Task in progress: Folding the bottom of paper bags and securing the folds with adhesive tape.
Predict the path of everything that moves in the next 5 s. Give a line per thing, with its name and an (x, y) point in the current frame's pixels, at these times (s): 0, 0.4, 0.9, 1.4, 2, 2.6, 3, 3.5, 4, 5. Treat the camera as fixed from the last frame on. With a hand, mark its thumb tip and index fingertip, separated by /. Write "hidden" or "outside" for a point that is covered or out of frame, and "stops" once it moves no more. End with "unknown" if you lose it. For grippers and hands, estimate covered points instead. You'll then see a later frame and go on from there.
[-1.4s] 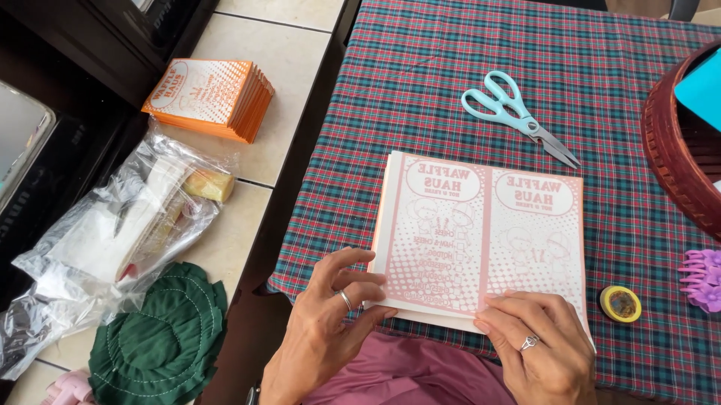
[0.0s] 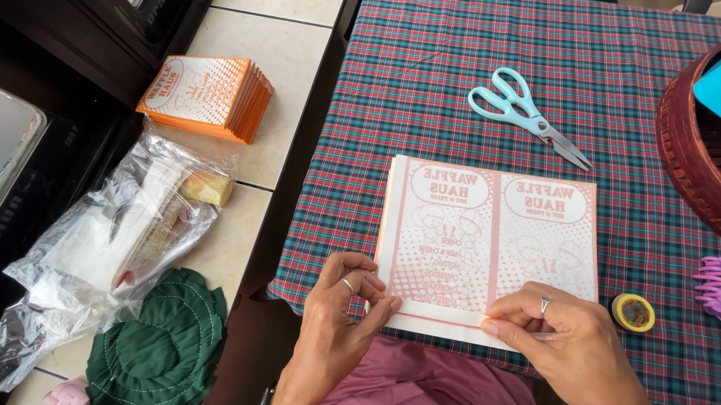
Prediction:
small yellow tape roll: (633, 313) (633, 313) (633, 313) (633, 313) (633, 313) (633, 313) (633, 313) (543, 346) (528, 341) (508, 334)
left hand: (397, 300)/(382, 308) (406, 331)/(411, 306) (423, 355)/(434, 319) (419, 333)/(473, 323) (417, 322)/(513, 323) (412, 320)/(515, 325) (400, 316)/(512, 323) (432, 333)/(510, 323) (426, 332)/(511, 326) (412, 344)/(454, 315)
right hand: (489, 327)/(490, 321) (485, 325)/(489, 318) (492, 325)/(504, 321) (513, 329)/(513, 324) (544, 332)/(550, 333) (554, 335)/(579, 321) (646, 323)/(659, 316) (528, 360)/(532, 344) (512, 353)/(522, 333) (491, 352)/(499, 331)

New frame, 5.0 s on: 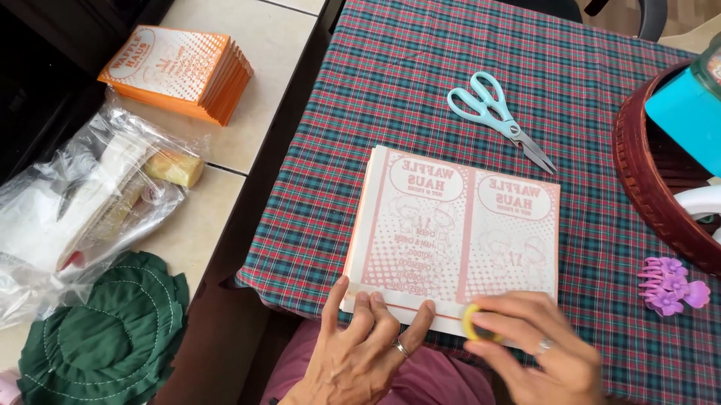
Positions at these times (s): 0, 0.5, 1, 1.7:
small yellow tape roll: (480, 322) (426, 310) (420, 309) (402, 307)
left hand: (386, 334)/(428, 305) (394, 330)/(401, 302) (391, 326)/(407, 298) (426, 340)/(411, 308)
right hand: (463, 340)/(472, 319) (407, 331)/(422, 300) (402, 327)/(421, 288) (438, 339)/(446, 317)

